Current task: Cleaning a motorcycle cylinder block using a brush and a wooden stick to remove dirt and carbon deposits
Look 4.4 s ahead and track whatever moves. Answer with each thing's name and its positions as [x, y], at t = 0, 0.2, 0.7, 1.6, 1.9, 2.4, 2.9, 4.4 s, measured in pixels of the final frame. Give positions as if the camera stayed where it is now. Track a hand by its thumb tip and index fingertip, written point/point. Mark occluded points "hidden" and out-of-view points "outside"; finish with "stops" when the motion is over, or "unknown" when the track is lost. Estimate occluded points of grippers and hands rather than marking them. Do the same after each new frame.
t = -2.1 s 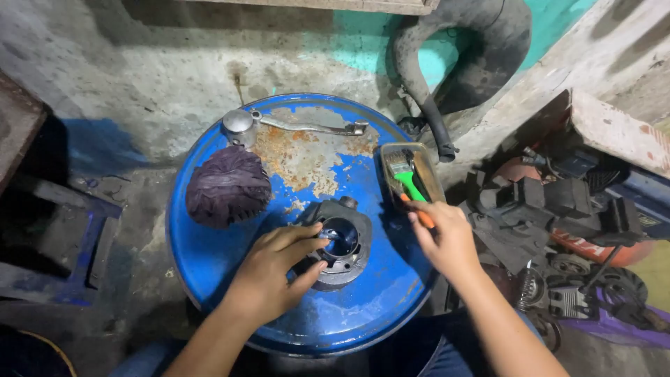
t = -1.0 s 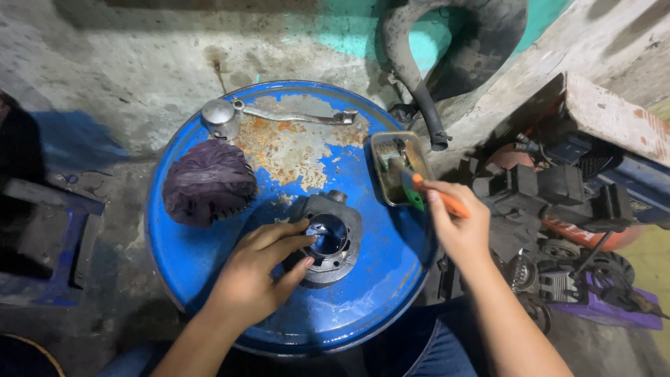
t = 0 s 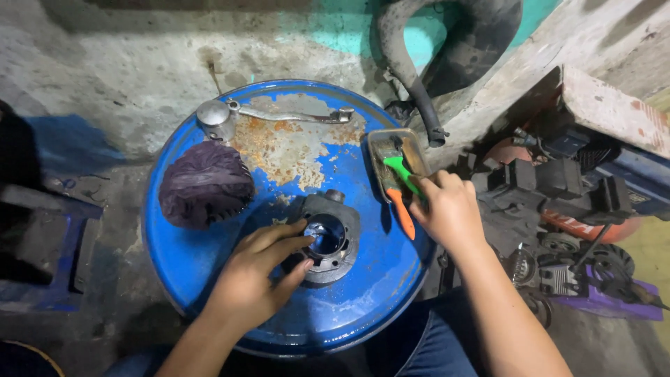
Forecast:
green-handled paintbrush: [398, 168] [395, 153] [400, 141] [422, 134] [427, 128] [415, 139] [412, 149] [413, 148]
right hand: [418, 200]/[414, 178] [415, 169]/[413, 157] [417, 154]/[416, 146] [444, 149]/[438, 139] [453, 149]/[447, 138] [431, 160]/[427, 148] [421, 166]/[417, 160] [430, 168]/[426, 157]

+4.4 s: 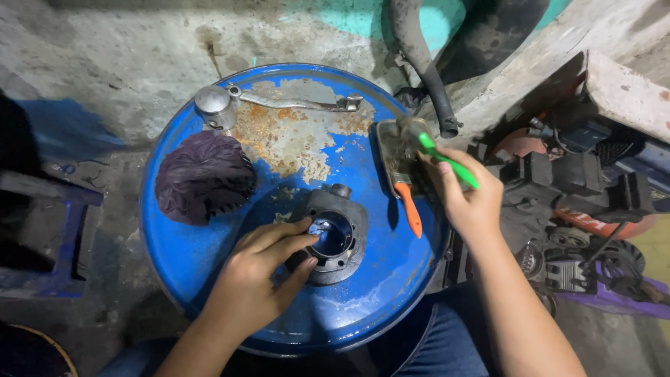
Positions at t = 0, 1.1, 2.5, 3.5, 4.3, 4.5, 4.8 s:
green-handled paintbrush: [435, 151] [411, 199] [319, 174] [380, 307] [393, 279] [416, 281] [321, 266]
motorcycle cylinder block: [330, 235] [329, 235] [324, 238] [311, 249] [293, 257] [298, 256] [314, 241]
left hand: [312, 264]/[317, 237] [313, 261]/[317, 236] [316, 264]/[319, 245] [281, 248]/[288, 227] [249, 236]/[259, 217] [259, 237]/[269, 220] [261, 229]/[276, 213]
right hand: [444, 164]/[440, 152] [442, 192]/[424, 192] [310, 147]/[329, 161] [390, 315]/[388, 319] [409, 271]/[401, 275] [440, 274]/[432, 277] [331, 273]/[325, 268]

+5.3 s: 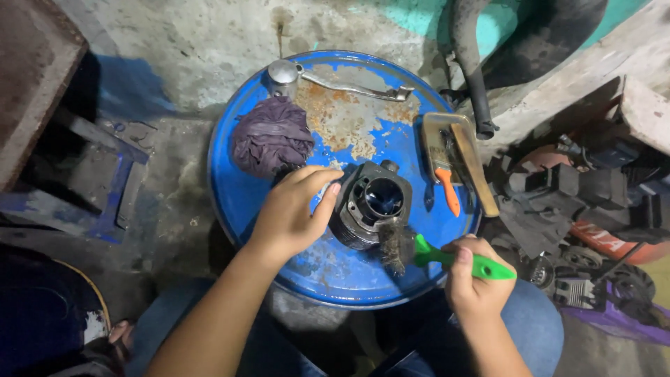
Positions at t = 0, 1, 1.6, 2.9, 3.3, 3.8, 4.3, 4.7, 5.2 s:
green-handled paintbrush: [440, 258] [414, 279] [454, 247] [446, 155] stops
wooden-handled wire brush: [474, 170] [474, 170] [474, 170] [468, 158] [489, 144] [418, 215] [414, 210] [420, 223] [425, 220]
motorcycle cylinder block: [372, 204] [388, 200] [382, 204] [388, 193] [382, 197] [376, 199] stops
left hand: [334, 187]/[341, 174] [372, 206]/[367, 177] [395, 217]/[378, 170] [384, 220]/[387, 162] [389, 219]/[376, 161] [388, 217]/[380, 172] stops
right hand: [464, 246]/[448, 252] [433, 298]/[423, 284] [475, 257]/[467, 252] [472, 182]/[481, 171] [493, 173]/[501, 145] [435, 256]/[429, 219] [425, 250]/[425, 211] [439, 269]/[433, 229] [443, 262]/[436, 222]

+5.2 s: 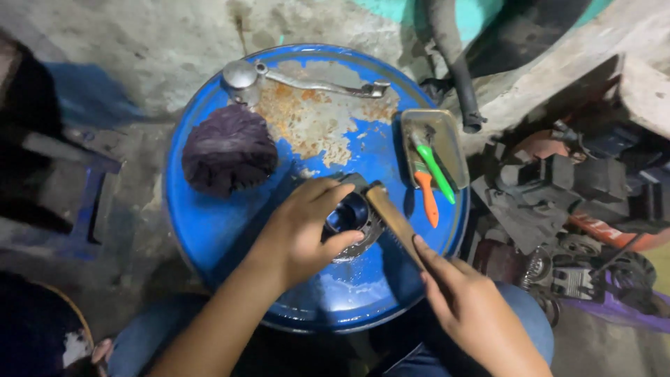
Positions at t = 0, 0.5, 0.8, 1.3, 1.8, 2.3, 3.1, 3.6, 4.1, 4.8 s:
wooden-handled wire brush: [404, 232] [398, 228] [366, 186] [376, 191] [379, 196] [389, 210] [369, 186] [371, 188] [367, 189] [403, 213]
right hand: [424, 281]/[415, 236] [417, 276]/[408, 232] [379, 226]/[374, 186] [384, 233]/[382, 193] [392, 236]/[384, 197] [405, 252]/[394, 215] [384, 229]/[379, 188] [384, 231]/[380, 190] [389, 219]/[376, 187] [430, 250]/[417, 222]

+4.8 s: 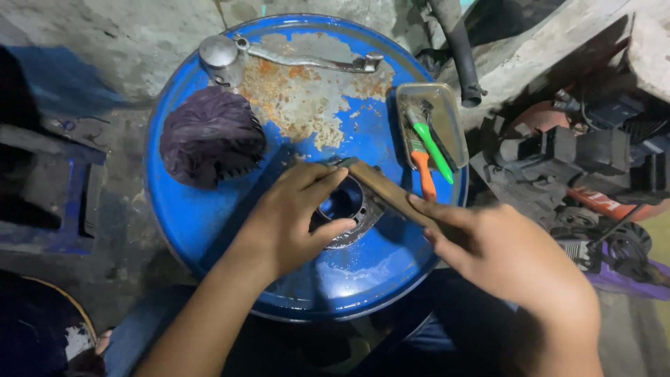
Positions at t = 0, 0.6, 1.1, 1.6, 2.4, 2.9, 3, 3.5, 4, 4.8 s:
wooden-handled wire brush: [400, 200] [391, 219] [391, 236] [380, 232] [396, 232] [393, 230] [398, 236] [404, 238] [403, 236] [384, 198]
right hand: [429, 237]/[415, 207] [402, 265]/[397, 220] [385, 272]/[390, 238] [370, 268]/[381, 234] [396, 272]/[397, 235] [396, 273]/[396, 234] [404, 286]/[399, 240] [413, 291]/[413, 245] [411, 286]/[409, 236] [394, 236]/[384, 194]

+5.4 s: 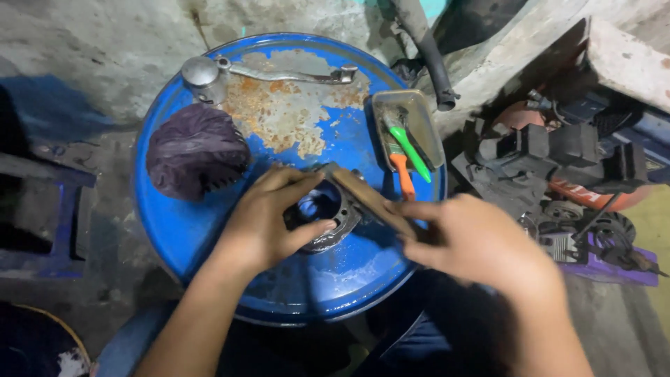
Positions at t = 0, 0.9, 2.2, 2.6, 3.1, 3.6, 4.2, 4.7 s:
wooden-handled wire brush: [382, 209] [357, 192] [361, 192] [358, 192] [360, 208] [374, 176] [360, 205] [373, 189]
left hand: [332, 225]/[323, 174] [331, 225]/[324, 175] [318, 227]/[322, 171] [318, 226]/[319, 171] [319, 223]/[322, 169] stops
right hand: [407, 247]/[394, 214] [375, 228]/[365, 189] [358, 185]/[371, 162] [356, 158]/[359, 163] [344, 172]/[357, 176] [370, 143]/[376, 149] [351, 169]/[360, 175] [368, 155]/[372, 160]

